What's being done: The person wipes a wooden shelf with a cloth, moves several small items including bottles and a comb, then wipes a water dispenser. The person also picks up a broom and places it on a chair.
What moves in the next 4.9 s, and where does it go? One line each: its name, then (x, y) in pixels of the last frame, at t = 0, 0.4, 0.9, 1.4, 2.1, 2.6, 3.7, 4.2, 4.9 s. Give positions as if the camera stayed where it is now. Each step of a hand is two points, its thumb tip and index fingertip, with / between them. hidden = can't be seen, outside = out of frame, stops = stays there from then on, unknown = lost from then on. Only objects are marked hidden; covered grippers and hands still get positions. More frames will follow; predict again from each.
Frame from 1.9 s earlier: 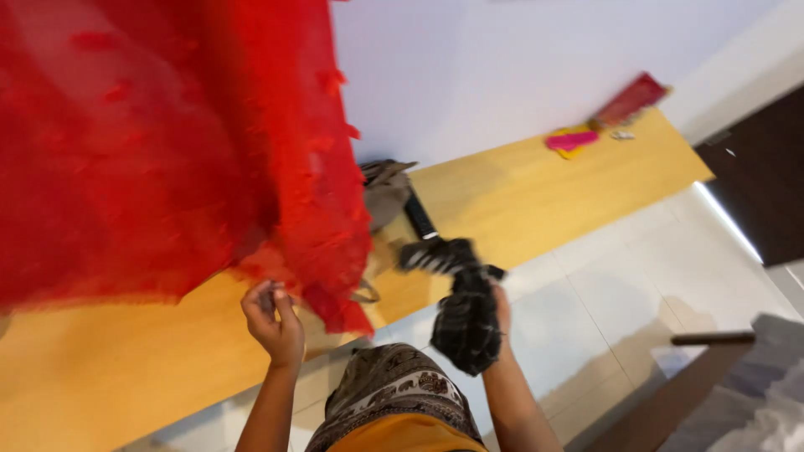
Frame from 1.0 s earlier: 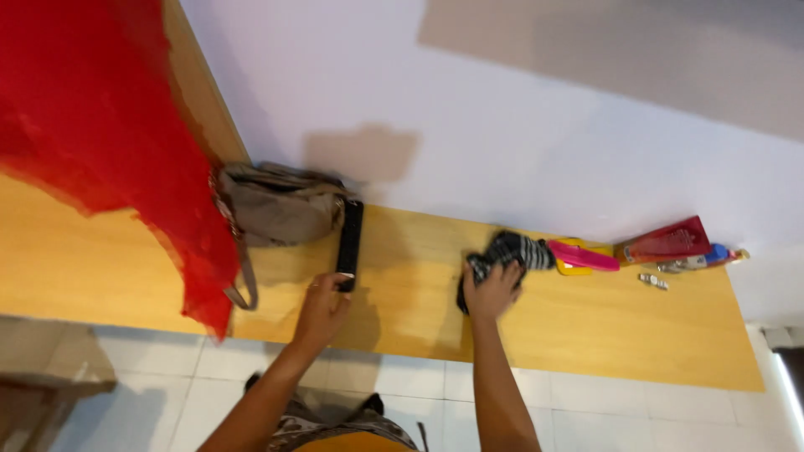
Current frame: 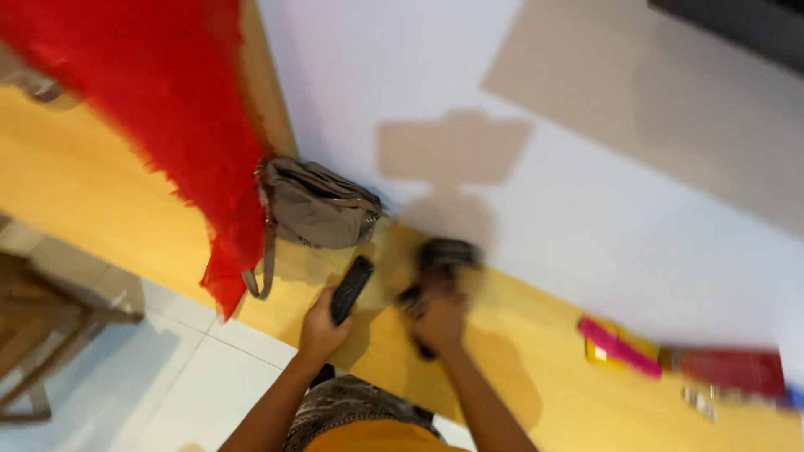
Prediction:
black checked cloth: (436, 282) (398, 260) (428, 273) (424, 293) outside outside (638, 428) (561, 369) (648, 443)
black remote control: (350, 289) (289, 343) (275, 337) (331, 288) (565, 357) (590, 369) (574, 368) stops
taupe handbag: (319, 205) (319, 205) (319, 205) (319, 205) (319, 205) (319, 205) (326, 212) (345, 223) (531, 296)
left hand: (351, 309)/(339, 280) (313, 357)/(287, 347) (302, 344)/(275, 335) (354, 304)/(337, 291) (552, 377)/(553, 343) (587, 393)/(581, 347) (412, 232)/(421, 203) (337, 216)/(360, 206) (543, 294)/(561, 288)
right hand: (423, 298)/(444, 265) (383, 280)/(384, 242) (416, 289)/(412, 269) (411, 327)/(410, 300) outside outside/(660, 444) (650, 422)/(665, 416) (568, 366)/(581, 359) (658, 437)/(672, 429)

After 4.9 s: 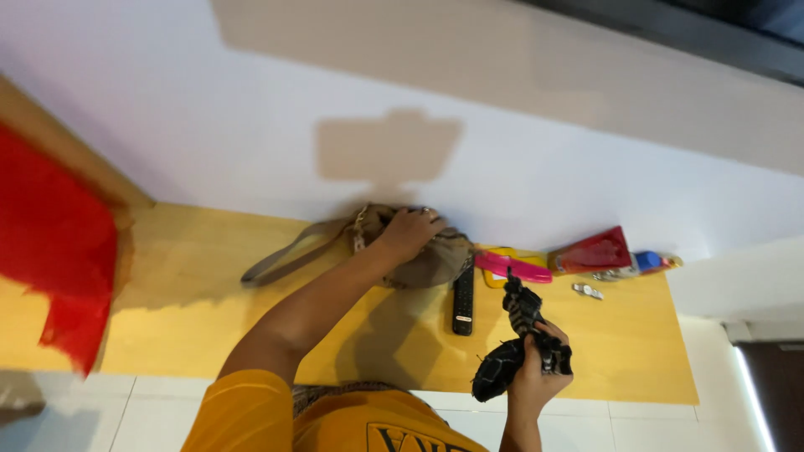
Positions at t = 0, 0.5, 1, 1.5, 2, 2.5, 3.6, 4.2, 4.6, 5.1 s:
black checked cloth: (520, 345) (314, 334) (218, 256) (146, 339) (146, 355) (267, 357) (35, 317) (58, 272) outside outside
red sheer curtain: (53, 239) (53, 239) (53, 239) outside outside outside (88, 16) stops
left hand: (423, 242)/(438, 232) (257, 272)/(252, 250) (97, 328)/(63, 321) (67, 337)/(47, 315) (71, 332)/(23, 326) (238, 252)/(248, 247) outside/(25, 438) outside outside outside
right hand: (528, 337)/(535, 325) (332, 386)/(302, 355) (203, 281)/(195, 239) (169, 366)/(136, 351) (166, 386)/(120, 364) (275, 366)/(241, 348) (41, 347)/outside (44, 303)/(25, 263) outside outside

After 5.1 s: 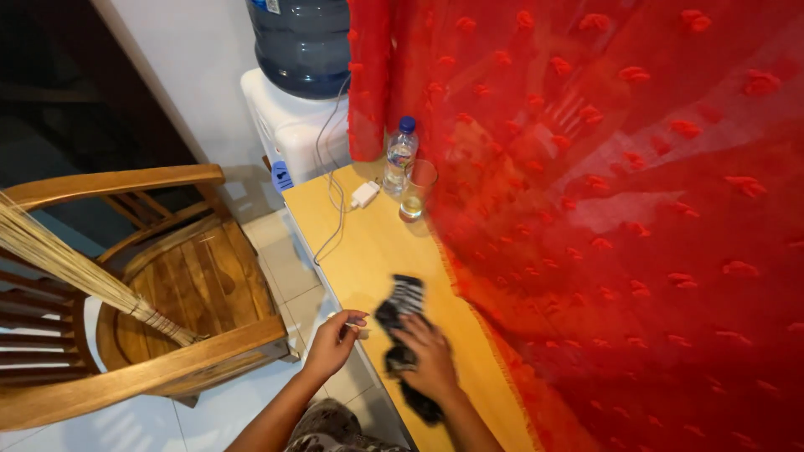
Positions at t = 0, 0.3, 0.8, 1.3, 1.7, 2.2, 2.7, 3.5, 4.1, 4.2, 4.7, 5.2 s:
black checked cloth: (408, 339) (486, 342) (445, 292) (418, 272) (371, 294) (361, 301) (405, 295) (410, 281) stops
small plastic bottle with blue cap: (400, 158) (400, 158) (400, 158) (400, 158) (400, 158) (400, 158) (400, 158) (401, 158) (401, 152) (398, 148) (390, 136) (390, 136)
left hand: (357, 328)/(364, 317) (376, 316)/(385, 306) (382, 317)/(392, 306) (359, 301)/(363, 293) (321, 286)/(321, 279) (332, 289)/(335, 280) (348, 258)/(352, 252) (383, 174)/(380, 146) (400, 169)/(388, 144) (399, 164)/(384, 139) (404, 200)/(399, 165) (411, 191)/(400, 161)
right hand: (398, 373)/(394, 329) (465, 349)/(482, 324) (418, 303)/(436, 273) (394, 282)/(414, 251) (365, 306)/(363, 286) (355, 332)/(351, 291) (389, 284)/(402, 269) (357, 280)/(380, 249) stops

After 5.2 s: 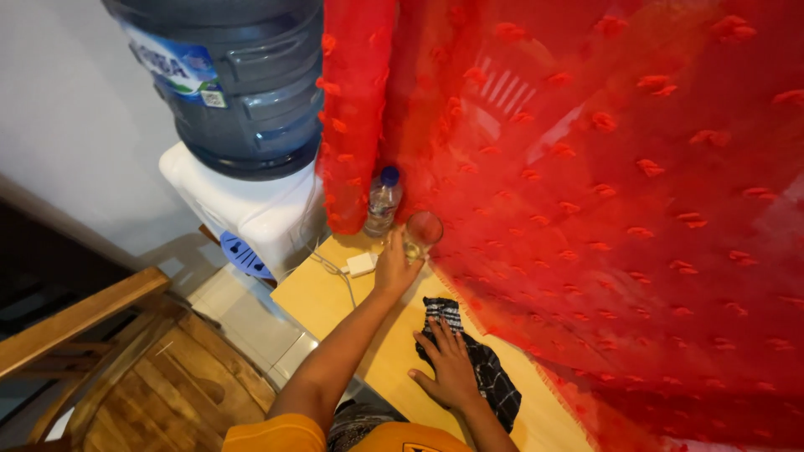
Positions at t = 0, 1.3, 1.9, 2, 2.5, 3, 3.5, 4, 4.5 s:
black checked cloth: (467, 360) (421, 343) (360, 317) (367, 319) (459, 338) (466, 381) (481, 413) outside outside
white charger with cable: (361, 264) (335, 278) (305, 274) (310, 274) (372, 285) (388, 293) stops
left hand: (426, 257)/(403, 226) (346, 288)/(331, 266) (320, 281)/(300, 258) (324, 281)/(304, 259) (380, 296)/(370, 274) (397, 307)/(389, 279) (415, 339)/(396, 310) (471, 449)/(472, 410) outside/(472, 417)
right hand: (411, 373)/(416, 331) (388, 362)/(389, 315) (323, 332)/(308, 299) (324, 329)/(316, 298) (431, 335)/(437, 302) (434, 383)/(436, 345) (445, 424)/(450, 381) outside/(549, 445) outside

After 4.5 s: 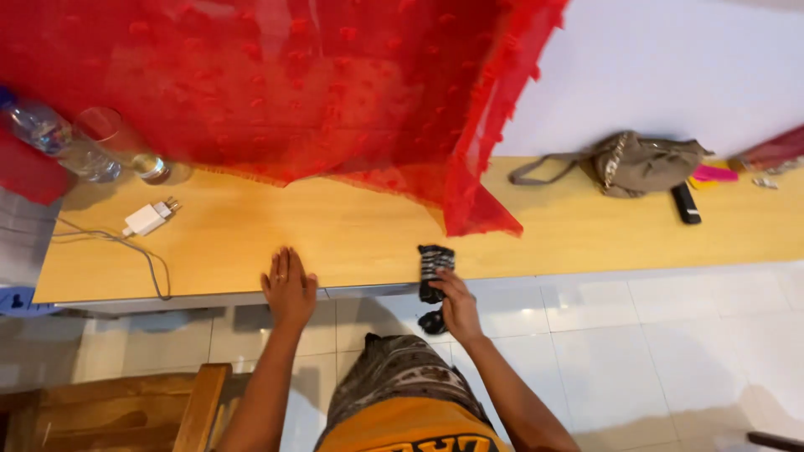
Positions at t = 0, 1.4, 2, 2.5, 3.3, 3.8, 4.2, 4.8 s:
black checked cloth: (435, 284) (442, 247) (331, 253) (276, 282) (149, 366) (187, 313) (184, 337) (37, 386)
left hand: (314, 275)/(297, 252) (409, 221)/(393, 204) (317, 356)/(323, 333) (254, 384)/(269, 361) (163, 355)/(125, 374) (186, 306)/(180, 309) (184, 327)/(187, 321) (15, 392)/(27, 384)
right hand: (448, 300)/(431, 285) (435, 209)/(421, 185) (302, 264)/(286, 226) (259, 292)/(230, 281) (193, 363)/(169, 353) (213, 291)/(201, 290) (207, 350)/(158, 307) (213, 280)/(201, 277)

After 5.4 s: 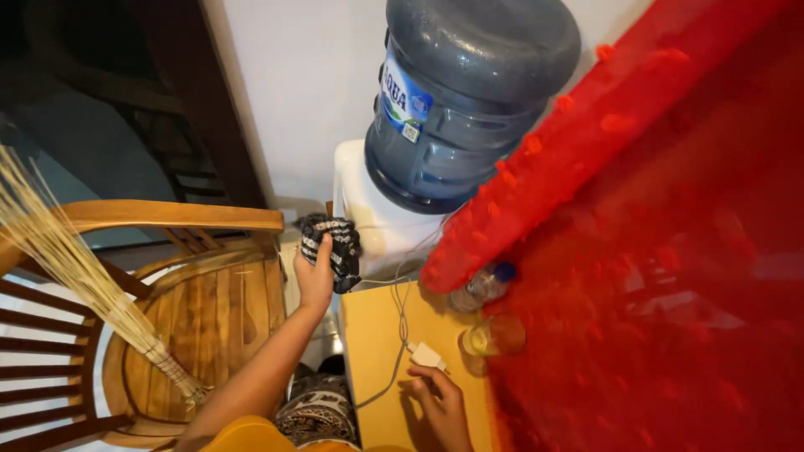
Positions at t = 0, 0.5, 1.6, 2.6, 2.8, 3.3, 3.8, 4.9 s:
black checked cloth: (332, 250) (340, 213) (342, 175) (342, 167) (340, 162) (312, 186) (337, 204) (335, 216)
left hand: (327, 238)/(330, 235) (341, 201)/(338, 195) (350, 166)/(341, 142) (354, 152)/(358, 149) (352, 152)/(359, 147) (320, 175)/(334, 164) (300, 126)/(317, 123) (312, 142)/(321, 142)
right hand: (413, 383)/(409, 374) (396, 303)/(390, 297) (358, 226)/(362, 202) (354, 201)/(367, 185) (355, 209)/(368, 188) (312, 203)/(345, 185) (339, 215)/(345, 197) (335, 203)/(344, 196)

